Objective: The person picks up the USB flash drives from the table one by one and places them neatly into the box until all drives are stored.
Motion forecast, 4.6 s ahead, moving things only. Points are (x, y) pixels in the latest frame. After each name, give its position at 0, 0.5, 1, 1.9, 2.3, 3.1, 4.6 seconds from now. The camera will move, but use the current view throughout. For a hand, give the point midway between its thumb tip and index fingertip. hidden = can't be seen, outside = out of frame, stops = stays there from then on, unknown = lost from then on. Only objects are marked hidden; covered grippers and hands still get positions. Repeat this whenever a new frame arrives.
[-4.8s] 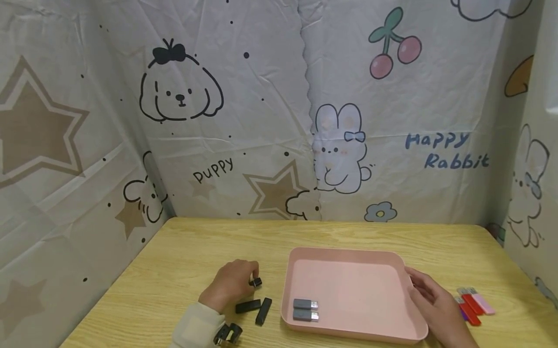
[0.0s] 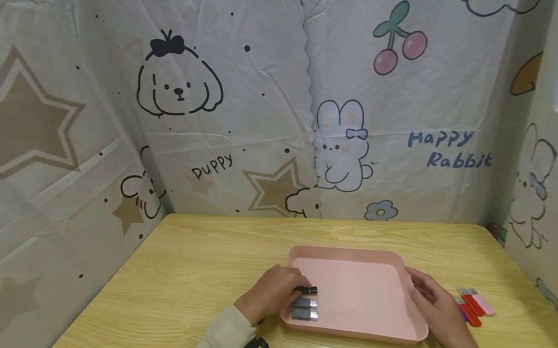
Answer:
left hand: (299, 286) (298, 286) (300, 285) (300, 286) (300, 285) (297, 278) (261, 279)

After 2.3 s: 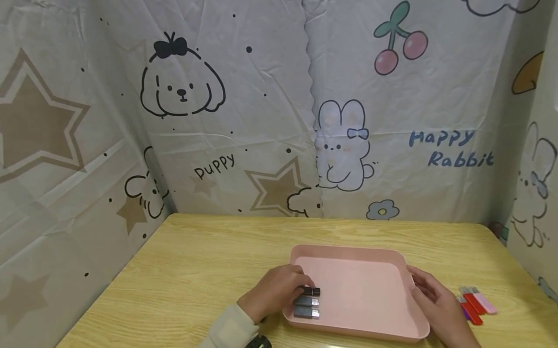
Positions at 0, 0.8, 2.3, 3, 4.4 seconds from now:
left hand: (302, 284) (298, 276) (263, 278) (252, 292) (248, 294)

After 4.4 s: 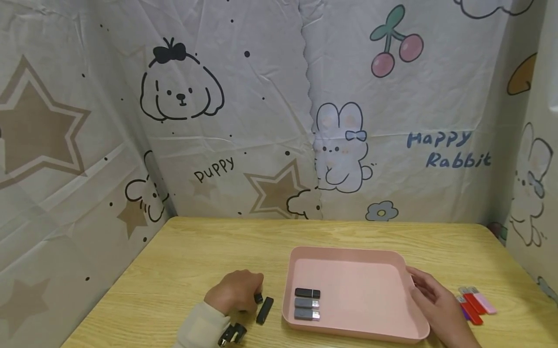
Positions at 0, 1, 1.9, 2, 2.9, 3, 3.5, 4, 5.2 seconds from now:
black USB drive: (256, 299) (272, 268) (292, 260) (294, 259) (305, 266) (306, 266) (306, 268) (307, 273) (308, 281)
left hand: (249, 296) (268, 263) (293, 257) (294, 256) (304, 261) (305, 263) (304, 262) (304, 270) (303, 276)

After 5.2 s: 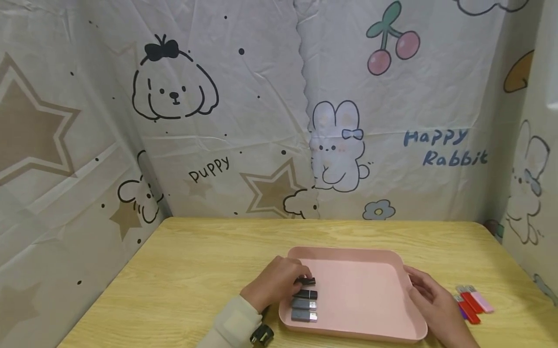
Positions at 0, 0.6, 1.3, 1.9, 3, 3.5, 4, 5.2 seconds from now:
left hand: (300, 277) (299, 276) (299, 276) (299, 276) (281, 270) (267, 283) (261, 298) (260, 301)

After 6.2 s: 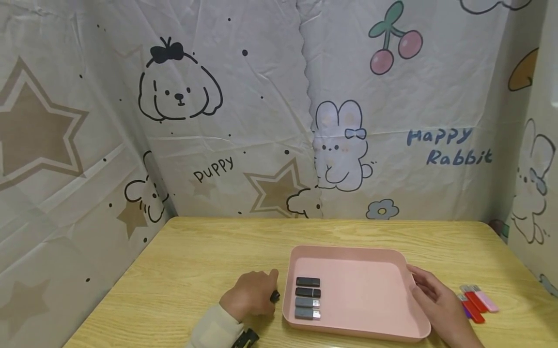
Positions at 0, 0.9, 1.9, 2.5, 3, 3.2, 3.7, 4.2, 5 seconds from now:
black USB drive: (273, 298) (276, 281) (277, 264) (292, 257) (304, 253) (308, 253) (308, 257) (308, 263) (310, 269)
left hand: (265, 293) (272, 279) (273, 262) (289, 255) (301, 251) (304, 252) (303, 255) (303, 259) (301, 265)

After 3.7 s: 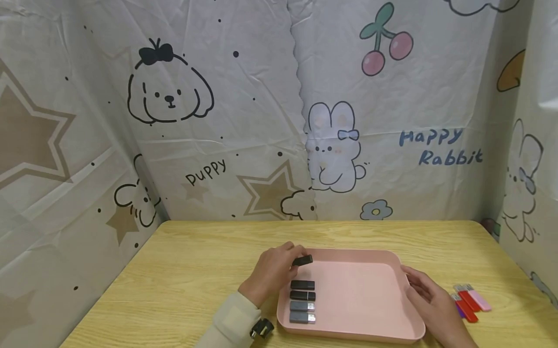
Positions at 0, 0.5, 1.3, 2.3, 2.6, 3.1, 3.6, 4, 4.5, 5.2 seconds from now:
black USB drive: (303, 260) (303, 266) (304, 272) (305, 274) (305, 274) (307, 274) (309, 274) (307, 274) stops
left hand: (297, 257) (297, 262) (296, 268) (296, 269) (296, 269) (298, 275) (299, 278) (301, 268) (299, 267) (284, 274)

